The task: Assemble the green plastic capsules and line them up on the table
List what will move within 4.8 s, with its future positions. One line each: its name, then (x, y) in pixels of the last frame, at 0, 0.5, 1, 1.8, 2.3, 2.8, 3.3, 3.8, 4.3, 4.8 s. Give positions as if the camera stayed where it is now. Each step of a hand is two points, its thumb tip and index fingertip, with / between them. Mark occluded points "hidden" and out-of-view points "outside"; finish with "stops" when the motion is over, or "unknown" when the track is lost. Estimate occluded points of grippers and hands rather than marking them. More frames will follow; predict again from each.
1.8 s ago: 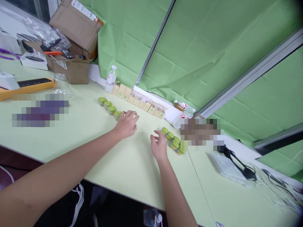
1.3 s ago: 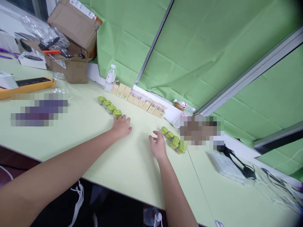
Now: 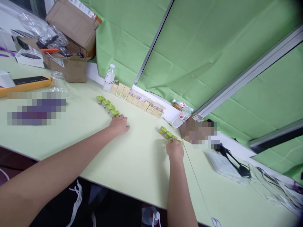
green capsule lid: (154, 139) (145, 138) (160, 136) (159, 137) (159, 137) (158, 137) (157, 138) (155, 136) (146, 134) (146, 135)
clear plastic capsule cup: (150, 140) (140, 137) (136, 121) (139, 122) (138, 119) (136, 122) (132, 124) stops
small white capsule insert: hidden hidden (160, 140) (160, 140) (160, 141) (158, 141) (158, 141) (155, 139) (146, 137) hidden
left hand: (129, 126)/(127, 122) (143, 143)/(148, 129) (139, 126)/(136, 118) (142, 122)/(138, 119) (139, 119)/(136, 118) (137, 122)/(133, 118) (131, 129)/(134, 120) (138, 130)/(145, 124) (141, 140)/(150, 135) (141, 139)/(151, 134)
right hand: (172, 142)/(170, 141) (149, 136)/(147, 136) (164, 132)/(163, 132) (160, 134)/(159, 132) (160, 134)/(159, 132) (158, 133)/(158, 133) (158, 133)/(158, 133) (157, 136)/(157, 133) (145, 140)/(149, 133) (145, 137)/(145, 131)

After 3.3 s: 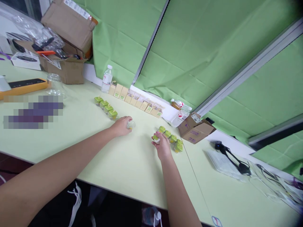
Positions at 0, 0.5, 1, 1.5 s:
green capsule lid: (156, 137) (154, 135) (145, 134) (145, 135)
small white capsule insert: (157, 141) (154, 139) (145, 137) hidden
left hand: (130, 129)/(132, 121) (136, 130)/(143, 124) (140, 140)/(148, 135) (139, 139)/(149, 134)
right hand: (156, 133)/(157, 133) (156, 136)/(156, 133) (144, 140)/(148, 133) (143, 137)/(143, 131)

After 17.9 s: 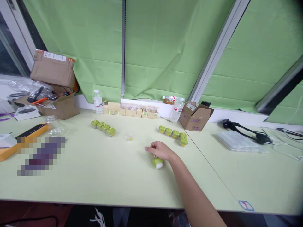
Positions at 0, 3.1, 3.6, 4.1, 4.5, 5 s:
green capsule lid: (158, 162) (149, 141) (149, 140) (148, 142) (146, 142) (146, 145)
small white capsule insert: (159, 166) hidden (149, 144) (148, 145) (147, 146) (148, 148)
right hand: (147, 149)/(153, 153) (146, 146)/(147, 142) (145, 142)/(147, 142) (144, 146)/(146, 142) (144, 146)/(142, 139) (143, 147)/(141, 146)

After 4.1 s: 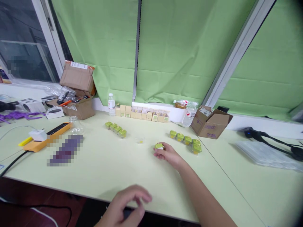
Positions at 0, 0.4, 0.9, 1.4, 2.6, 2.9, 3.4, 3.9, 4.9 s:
green capsule lid: (159, 146) (157, 146) (157, 149) (156, 149) (149, 143) (151, 144) (155, 147) (156, 147) (150, 148)
small white capsule insert: (159, 149) (158, 150) (158, 152) (159, 154) (161, 146) (155, 147) (150, 145) (152, 147) (159, 146)
left hand: (144, 196)/(151, 190) (152, 154)/(158, 139) (153, 155)/(160, 143) (153, 155)/(159, 143) (148, 147)/(150, 138) (151, 149)/(152, 140) (151, 149)/(154, 144) (152, 148)/(154, 147) (151, 152)/(151, 144)
right hand: (154, 150)/(157, 146) (155, 150)/(153, 143) (153, 151)/(151, 149) (157, 152)/(153, 149) (159, 146)/(161, 146) (154, 147)/(152, 150) (155, 146)/(153, 145) (155, 147)/(154, 147) (162, 144)/(164, 144)

